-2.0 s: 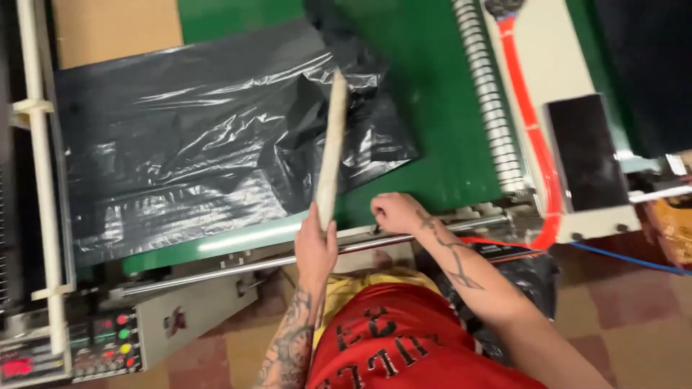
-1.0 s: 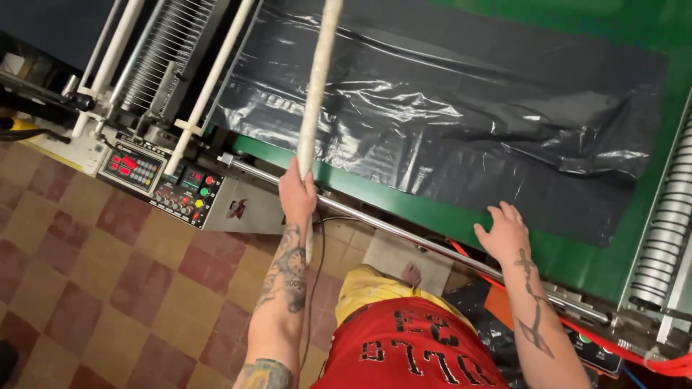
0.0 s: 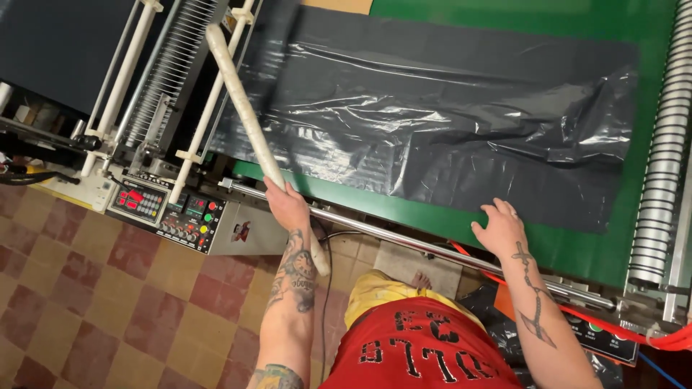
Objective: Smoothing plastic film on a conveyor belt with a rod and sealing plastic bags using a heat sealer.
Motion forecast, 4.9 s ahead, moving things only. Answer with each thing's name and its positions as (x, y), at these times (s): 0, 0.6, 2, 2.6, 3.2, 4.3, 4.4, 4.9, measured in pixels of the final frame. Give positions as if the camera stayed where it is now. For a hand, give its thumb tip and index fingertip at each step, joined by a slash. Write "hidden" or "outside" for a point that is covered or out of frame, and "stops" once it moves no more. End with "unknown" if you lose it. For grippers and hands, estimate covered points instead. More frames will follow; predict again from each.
long white wrapped rod: (263, 151) (483, 174) (334, 144) (481, 185) (258, 144) (422, 155) (362, 138) (257, 136)
left hand: (289, 183)/(266, 177) (446, 234)/(440, 210) (334, 196)/(320, 181) (432, 238)/(432, 213) (283, 181)/(261, 174) (384, 214)/(380, 196) (347, 199)/(336, 182) (288, 184)/(265, 177)
right hand: (474, 224)/(484, 208) (480, 216)/(494, 233) (480, 223)/(495, 212) (480, 223)/(490, 245) (479, 225)/(490, 214) stops

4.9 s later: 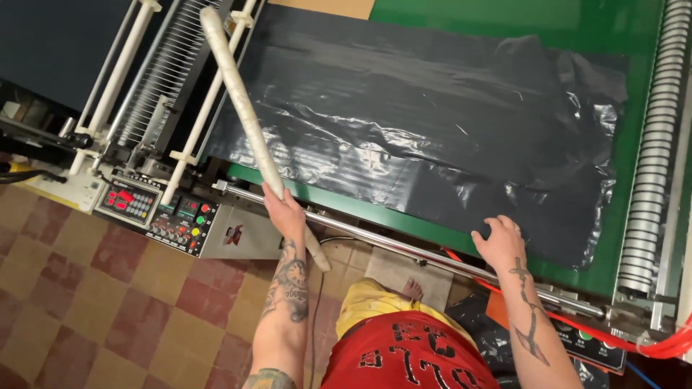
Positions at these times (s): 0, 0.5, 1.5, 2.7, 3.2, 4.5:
long white wrapped rod: (257, 143) (362, 189) (267, 143) (481, 202) (272, 144) (425, 163)
left hand: (287, 190)/(264, 183) (364, 214)/(350, 196) (289, 193)/(269, 185) (433, 247)/(434, 221) (290, 189)/(272, 179) (390, 222)/(384, 198)
right hand: (473, 233)/(487, 222) (475, 233)/(485, 223) (471, 237)/(481, 227) (472, 227)/(478, 234) (474, 232)/(488, 224) (476, 225)/(487, 240)

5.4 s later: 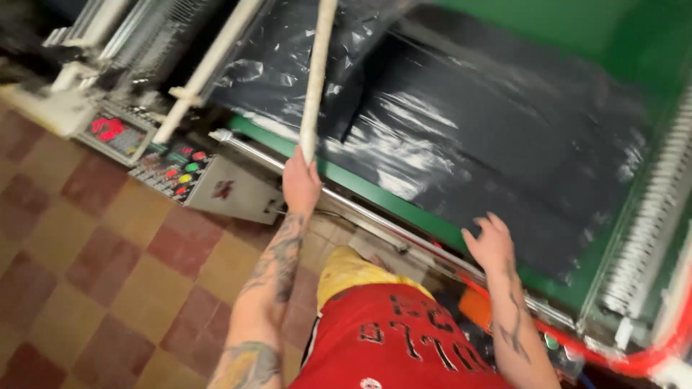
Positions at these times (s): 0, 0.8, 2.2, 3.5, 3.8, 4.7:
long white wrapped rod: (311, 113) (416, 147) (500, 218) (371, 126) (488, 172) (287, 105)
left hand: (313, 163)/(298, 147) (374, 202)/(372, 178) (450, 247)/(457, 222) (353, 184)/(344, 164) (440, 221)/(438, 196) (289, 154)/(272, 139)
right hand: (465, 230)/(476, 221) (472, 218)/(482, 228) (492, 324)/(498, 329) (477, 230)/(488, 226) (488, 227)/(500, 223) (485, 229)/(500, 226)

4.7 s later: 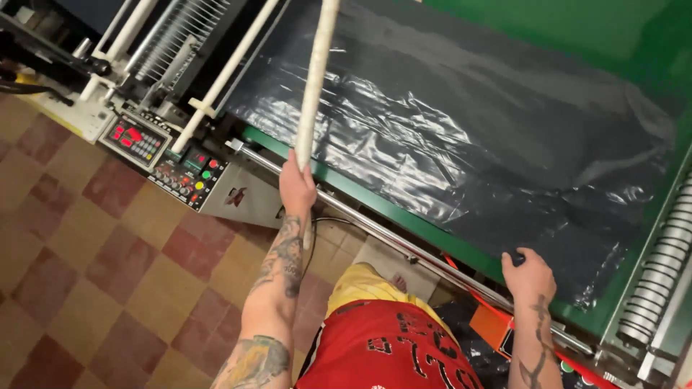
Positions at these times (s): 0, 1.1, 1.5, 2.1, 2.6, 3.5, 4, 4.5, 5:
long white wrapped rod: (308, 117) (310, 107) (312, 108) (289, 105) (314, 127) (477, 194) (319, 115) (318, 110) (299, 130)
left hand: (307, 166)/(292, 150) (308, 169)/(294, 155) (309, 169)/(293, 155) (298, 171)/(283, 161) (316, 171)/(302, 156) (432, 234)/(431, 208) (320, 170)/(303, 153) (319, 166)/(302, 152) (315, 166)/(294, 154)
right hand: (504, 254)/(520, 252) (498, 254)/(498, 261) (496, 255)/(496, 261) (490, 260)/(493, 260) (493, 258)/(494, 258) (499, 251)/(502, 248) (503, 247)/(512, 237) (492, 250)/(510, 239) (493, 250)/(508, 240)

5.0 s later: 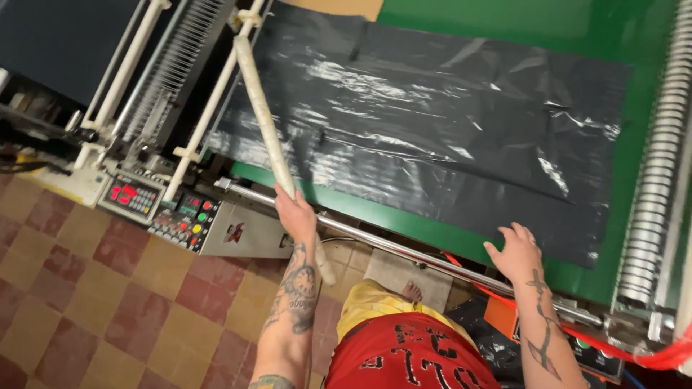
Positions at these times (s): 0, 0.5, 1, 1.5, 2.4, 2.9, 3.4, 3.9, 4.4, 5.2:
long white wrapped rod: (278, 162) (466, 192) (432, 181) (248, 153) (492, 207) (307, 140) (269, 153) (480, 199) (296, 146) (307, 162)
left hand: (298, 192)/(277, 185) (443, 248)/(433, 222) (402, 236)/(400, 206) (280, 187)/(254, 181) (463, 247)/(464, 215) (311, 196)/(296, 179) (286, 185)/(265, 173) (442, 248)/(441, 220) (310, 199)/(292, 184) (317, 197)/(301, 180)
right hand: (487, 242)/(500, 229) (485, 241)/(495, 252) (488, 241)/(510, 227) (487, 243)/(504, 230) (484, 245)/(502, 235) (482, 238)/(504, 228) (479, 241)/(499, 231) (493, 238)/(510, 260) (487, 245)/(499, 239) (485, 243)/(496, 238)

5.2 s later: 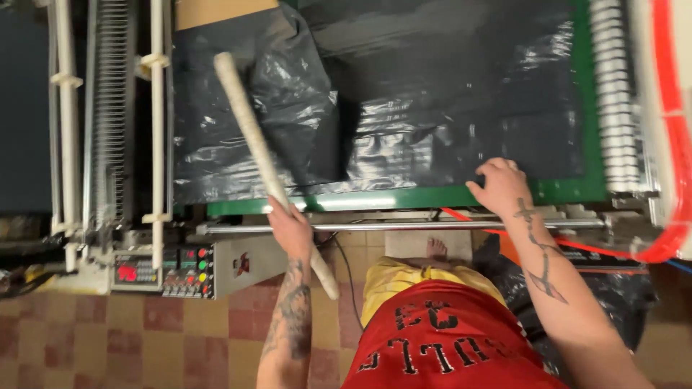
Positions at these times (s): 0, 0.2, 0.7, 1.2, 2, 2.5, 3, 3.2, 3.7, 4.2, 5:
long white wrapped rod: (268, 178) (394, 194) (401, 132) (212, 180) (428, 160) (345, 152) (207, 194) (224, 190) (451, 129) (276, 160) (242, 174)
left hand: (293, 207)/(269, 198) (404, 209)/(387, 188) (382, 211)/(373, 187) (255, 210)/(227, 209) (439, 186)/(420, 158) (338, 208)/(329, 186) (242, 210)/(218, 210) (252, 207)/(229, 205) (438, 185)/(429, 156) (295, 205)/(278, 194) (276, 207)/(252, 199)
right hand: (470, 184)/(479, 174) (456, 199)/(460, 190) (472, 182)/(483, 162) (467, 188)/(481, 168) (459, 198)/(466, 194) (456, 190)/(470, 154) (471, 180)/(491, 155) (471, 179)/(490, 156) (479, 178)/(489, 166) (457, 193)/(472, 163) (460, 188)/(472, 167)

